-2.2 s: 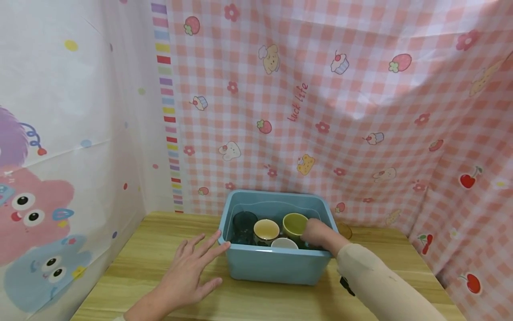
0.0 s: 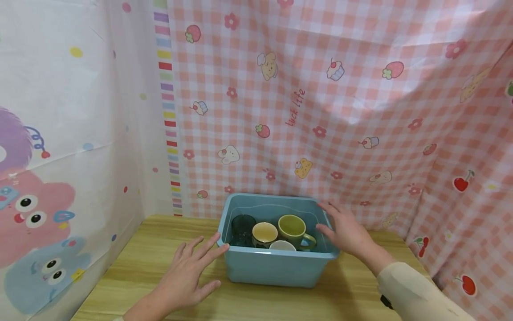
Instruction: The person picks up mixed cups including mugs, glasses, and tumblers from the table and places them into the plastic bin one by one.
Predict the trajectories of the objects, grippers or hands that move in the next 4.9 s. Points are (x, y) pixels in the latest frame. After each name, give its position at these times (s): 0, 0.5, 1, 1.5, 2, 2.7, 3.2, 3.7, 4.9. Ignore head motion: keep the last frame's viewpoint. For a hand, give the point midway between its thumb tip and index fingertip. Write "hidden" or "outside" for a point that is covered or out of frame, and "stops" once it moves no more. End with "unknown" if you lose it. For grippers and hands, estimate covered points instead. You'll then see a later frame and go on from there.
right hand: (314, 212) (330, 212) (345, 215) (350, 216) (356, 221) (346, 227) (337, 226) (333, 227) (333, 223)

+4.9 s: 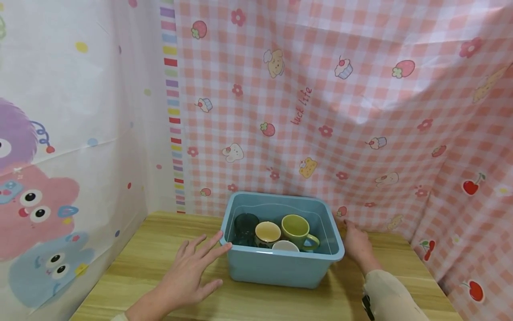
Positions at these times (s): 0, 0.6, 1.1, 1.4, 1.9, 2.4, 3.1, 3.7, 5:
amber transparent glass cup: (343, 232) (348, 237) (356, 243) (361, 244) (365, 242) (368, 235) (369, 223) (366, 212) (336, 212)
right hand: (337, 224) (342, 227) (354, 227) (361, 227) (369, 222) (379, 216) (382, 206) (379, 195) (347, 191)

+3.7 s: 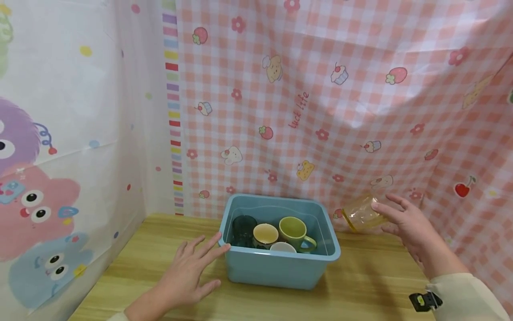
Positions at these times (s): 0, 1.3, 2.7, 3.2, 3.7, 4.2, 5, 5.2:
amber transparent glass cup: (362, 213) (332, 213) (321, 224) (318, 229) (315, 232) (313, 231) (316, 234) (316, 235)
right hand: (374, 196) (343, 193) (326, 201) (321, 206) (317, 208) (315, 209) (310, 216) (309, 217)

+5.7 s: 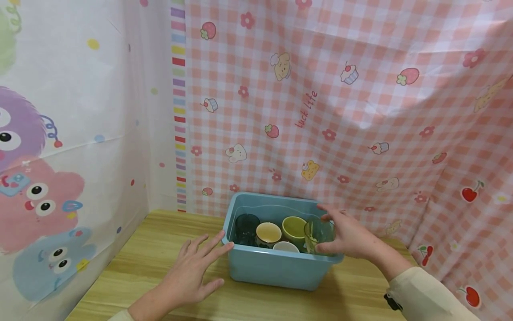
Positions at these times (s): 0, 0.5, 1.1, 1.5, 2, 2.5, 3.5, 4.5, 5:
amber transparent glass cup: (320, 237) (318, 239) (317, 241) (314, 241) (313, 241) (311, 243) stops
right hand: (312, 223) (310, 226) (308, 228) (307, 229) (306, 231) (305, 234) (305, 237) stops

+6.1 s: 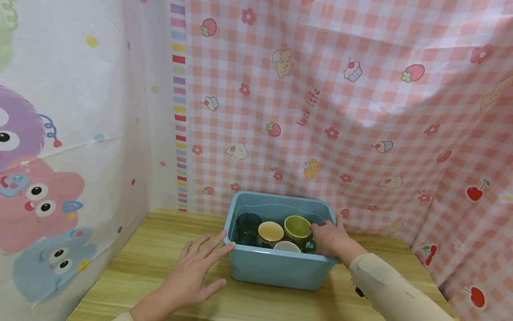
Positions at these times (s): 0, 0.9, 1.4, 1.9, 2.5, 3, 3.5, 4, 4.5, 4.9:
right hand: (308, 239) (310, 239) (307, 239) (303, 232) (307, 217) (318, 213) (333, 215) (342, 223) (348, 230) (352, 236)

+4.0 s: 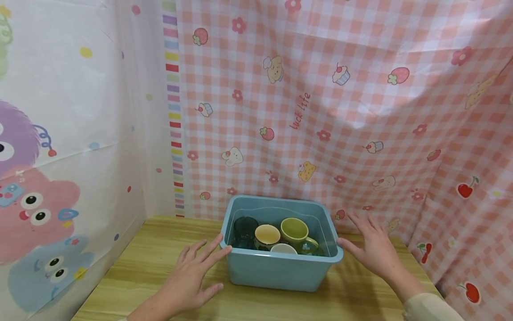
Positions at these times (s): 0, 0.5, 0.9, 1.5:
left hand: (227, 261) (227, 261) (222, 259) (196, 259)
right hand: (337, 223) (343, 230) (347, 236) (358, 245)

